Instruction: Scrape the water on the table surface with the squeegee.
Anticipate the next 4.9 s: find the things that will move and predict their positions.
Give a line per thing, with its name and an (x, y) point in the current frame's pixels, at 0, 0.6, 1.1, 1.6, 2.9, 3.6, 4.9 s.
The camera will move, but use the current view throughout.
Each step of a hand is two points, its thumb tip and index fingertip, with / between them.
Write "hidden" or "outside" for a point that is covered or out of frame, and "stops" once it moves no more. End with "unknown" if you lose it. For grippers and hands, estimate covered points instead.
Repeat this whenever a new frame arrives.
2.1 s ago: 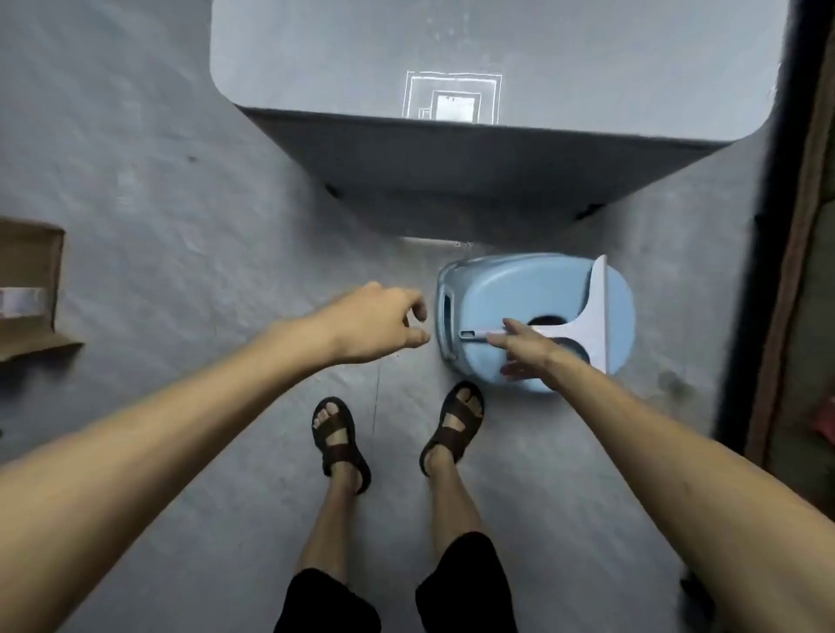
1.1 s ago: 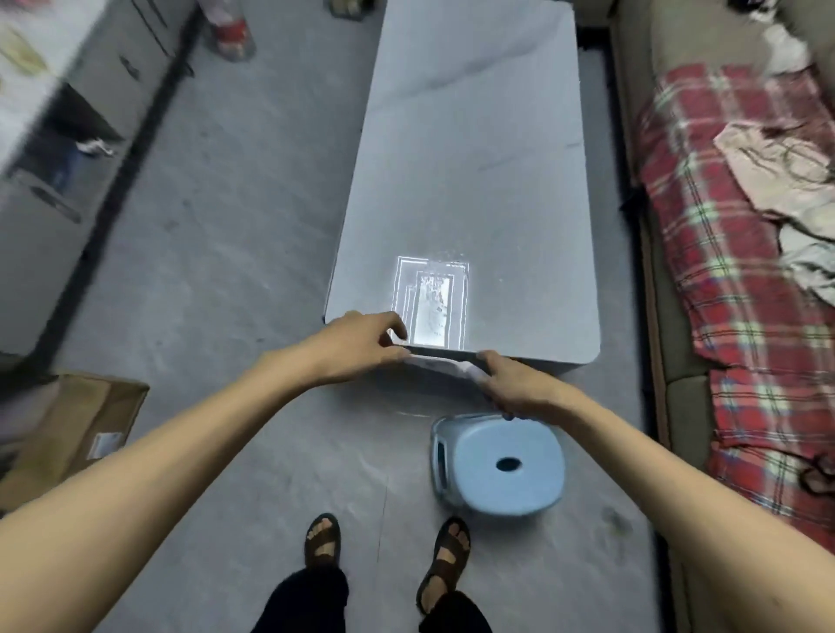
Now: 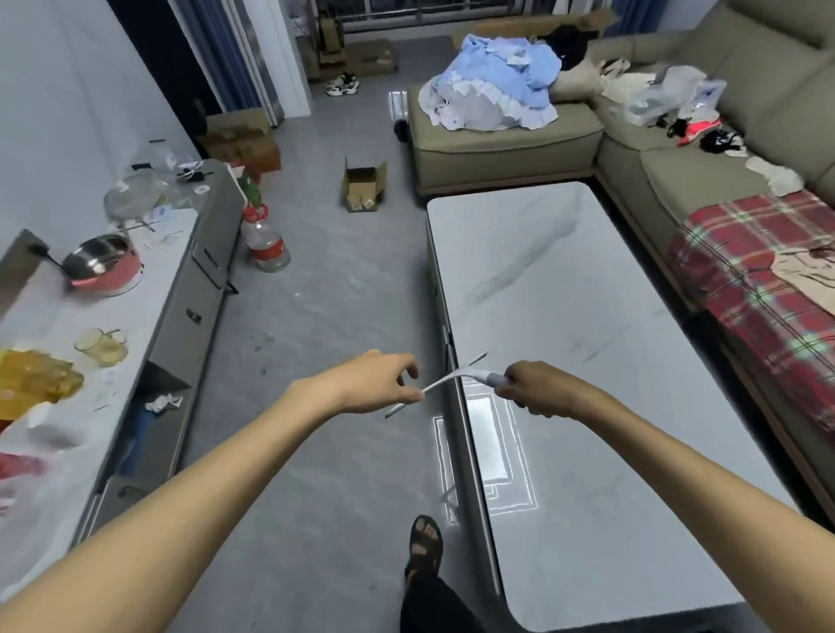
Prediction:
white squeegee: (463, 375) (455, 196) (510, 154) (546, 159) (564, 199) (562, 203) (540, 188)
left hand: (424, 382)/(418, 367) (413, 182)/(414, 185) (460, 123)/(459, 128) (501, 125)/(499, 127) (506, 196)/(513, 197) (504, 195)/(512, 196) (504, 185)/(507, 181)
right hand: (493, 373)/(515, 388) (466, 186)/(474, 192) (511, 140)/(513, 155) (543, 149)/(541, 162) (562, 189)/(566, 193) (552, 196)/(557, 199) (539, 187)/(546, 181)

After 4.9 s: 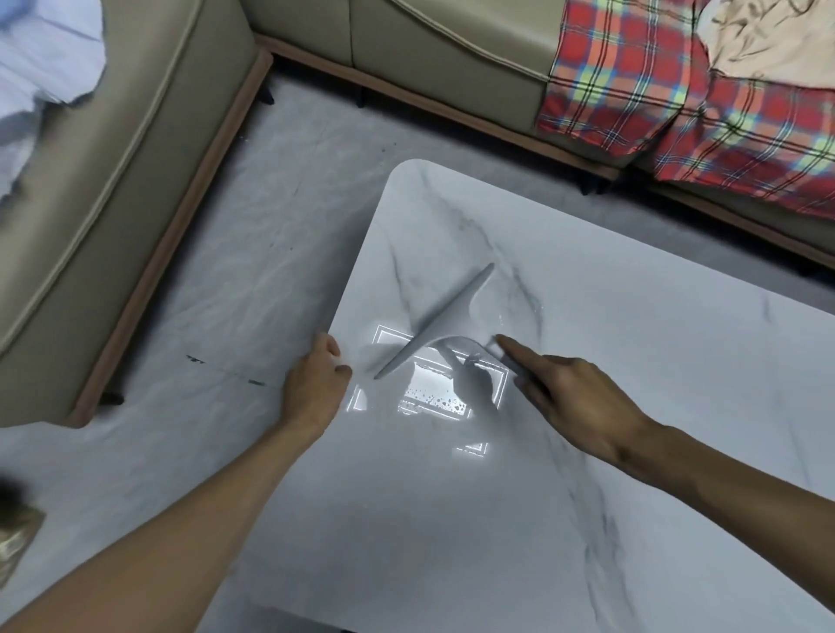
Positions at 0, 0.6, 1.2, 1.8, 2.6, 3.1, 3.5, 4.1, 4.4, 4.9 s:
white squeegee: (461, 326) (466, 393) (327, 469) (426, 489) (485, 546) (310, 533) (485, 511) (339, 620) (491, 624) outside
left hand: (339, 370)/(334, 357) (332, 410)/(321, 396) (294, 410)/(286, 412) (288, 436)/(277, 443) (279, 545)/(261, 560) (263, 541)/(254, 552) (290, 535)/(276, 542) (276, 577)/(262, 581) (299, 586)/(290, 577) (206, 628)/(195, 602)
right hand: (520, 376)/(501, 332) (533, 418)/(505, 386) (383, 475)/(351, 450) (505, 511)/(473, 471) (565, 562)/(523, 524) (381, 522)/(351, 501) (560, 552)/(530, 513) (422, 626)/(391, 595) outside/(542, 609) outside/(290, 615)

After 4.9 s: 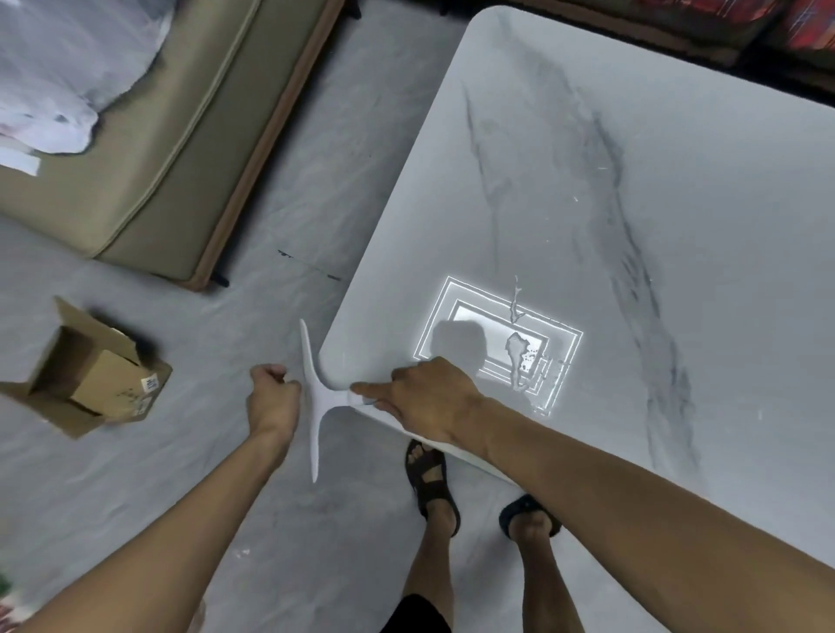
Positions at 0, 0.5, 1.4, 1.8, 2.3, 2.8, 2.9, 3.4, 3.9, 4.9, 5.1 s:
white squeegee: (331, 398) (478, 376) (605, 412) (498, 440) (669, 442) (468, 438) (423, 429) (587, 329) (792, 320) (734, 123) (776, 132)
left hand: (290, 389)/(282, 373) (327, 386)/(322, 378) (413, 416)/(419, 401) (409, 418)/(420, 401) (422, 414)/(422, 396) (370, 396)/(368, 382) (363, 397)/(359, 382) (443, 392)/(444, 369) (552, 349)/(545, 356) (528, 247)/(515, 236) (527, 245)/(516, 233)
right hand: (382, 395)/(356, 378) (555, 389)/(520, 365) (705, 443)/(663, 407) (566, 449)/(532, 423) (773, 463)/(726, 432) (522, 424)/(489, 414) (476, 410)/(447, 404) (690, 343)/(652, 322) outside (800, 165)/(775, 147) outside/(826, 149)

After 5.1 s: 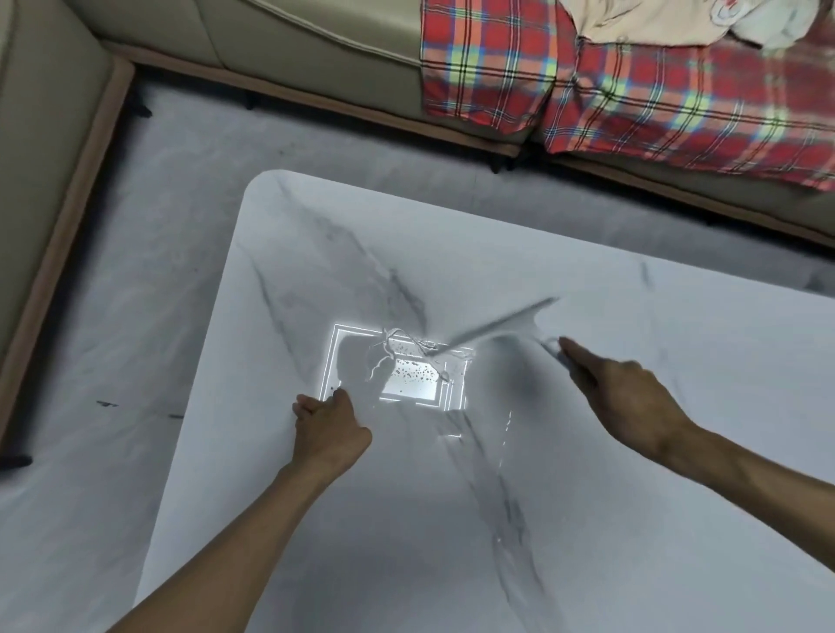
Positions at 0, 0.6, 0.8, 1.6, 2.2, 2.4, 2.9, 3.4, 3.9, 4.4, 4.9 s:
white squeegee: (519, 325) (411, 300) (449, 367) (512, 265) (506, 438) (392, 418) (467, 467) (596, 337) (588, 330) (642, 271) (653, 389)
left hand: (344, 432)/(337, 407) (336, 433)/(339, 413) (340, 433)/(335, 418) (386, 513)/(379, 487) (345, 556)/(353, 528) (318, 548)/(322, 527) (341, 558)/(343, 541) (456, 483)/(458, 472) (477, 454)/(464, 432) (485, 459)/(472, 438) (482, 464)/(474, 450)
right hand: (571, 362)/(557, 337) (452, 338)/(437, 309) (509, 404)/(485, 372) (527, 297)/(519, 292) (591, 469)/(557, 438) (463, 436)/(433, 408) (559, 489)/(524, 464) (651, 372)/(633, 350) (635, 381)/(618, 352) (660, 298)/(658, 302) (678, 404)/(668, 406)

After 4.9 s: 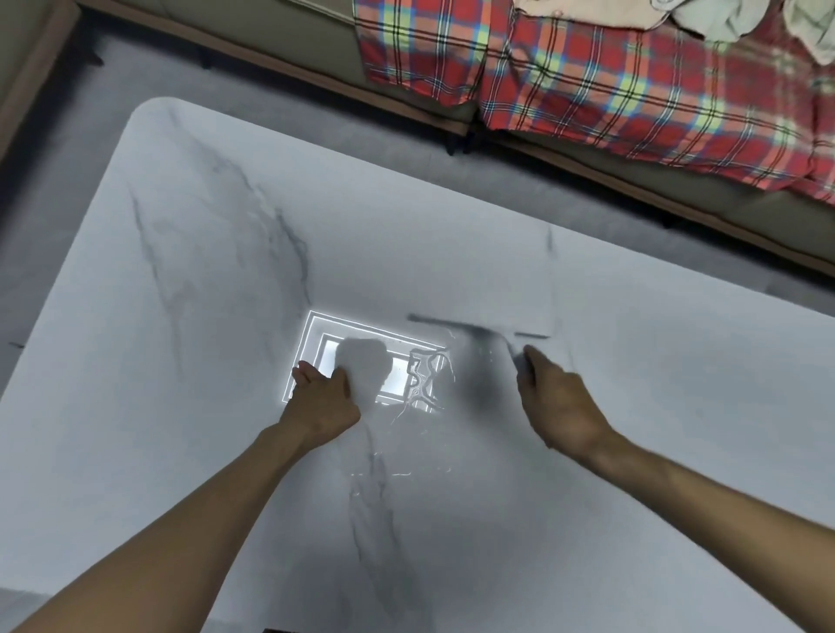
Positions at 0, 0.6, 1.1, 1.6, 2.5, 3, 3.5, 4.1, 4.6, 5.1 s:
white squeegee: (504, 334) (380, 316) (570, 392) (548, 232) (375, 504) (354, 507) (508, 533) (348, 620) outside (254, 594)
left hand: (339, 409)/(338, 396) (311, 440)/(314, 430) (343, 443)/(345, 432) (345, 430)/(339, 411) (260, 466)/(265, 448) (272, 551)/(274, 523) (315, 547)/(320, 521) (259, 600)/(272, 574) (260, 602)/(273, 575) (189, 603)/(197, 587)
right hand: (522, 348)/(519, 355) (436, 375)/(419, 335) (633, 443)/(612, 412) (561, 260)/(558, 252) (450, 529)/(428, 482) (434, 518)/(411, 490) (587, 594)/(562, 542) (416, 630)/(391, 600) outside/(492, 625) (325, 581)/(296, 565)

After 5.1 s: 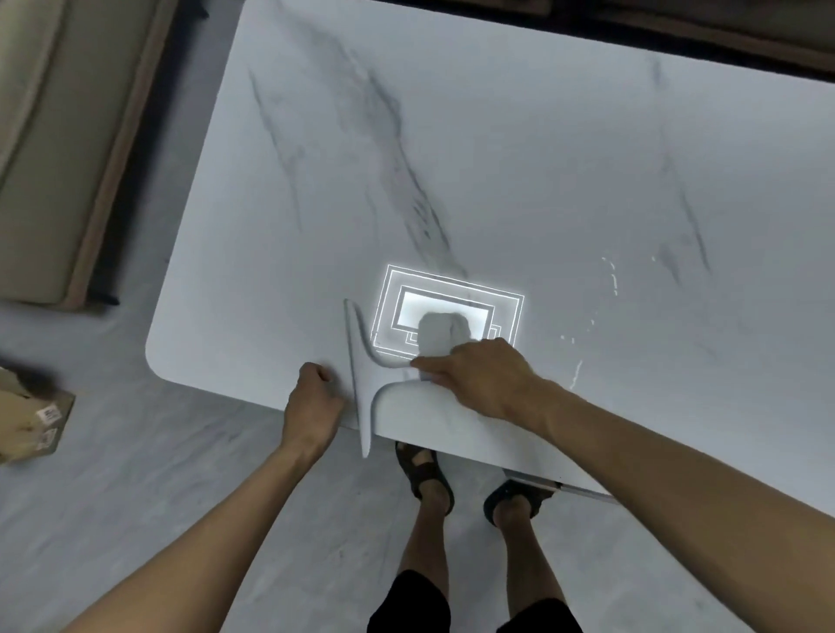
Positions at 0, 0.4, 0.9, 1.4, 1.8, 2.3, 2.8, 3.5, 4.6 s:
white squeegee: (377, 376) (587, 369) (317, 412) (467, 363) (673, 390) (690, 430) (576, 475) (713, 477) (797, 112)
left hand: (324, 393)/(328, 382) (373, 388)/(380, 372) (267, 390)/(267, 376) (360, 410)/(367, 389) (480, 432)/(475, 411) (487, 447)/(488, 430) (489, 466)/(486, 447) (555, 477)/(558, 466) (600, 308)/(592, 317)
right hand: (436, 371)/(410, 360) (674, 399)/(646, 374) (376, 397)/(352, 384) (537, 378)/(512, 357) (763, 418)/(725, 393) (780, 455)/(729, 424) (642, 471)/(607, 455) (798, 482)/(750, 457) (820, 141)/(795, 144)

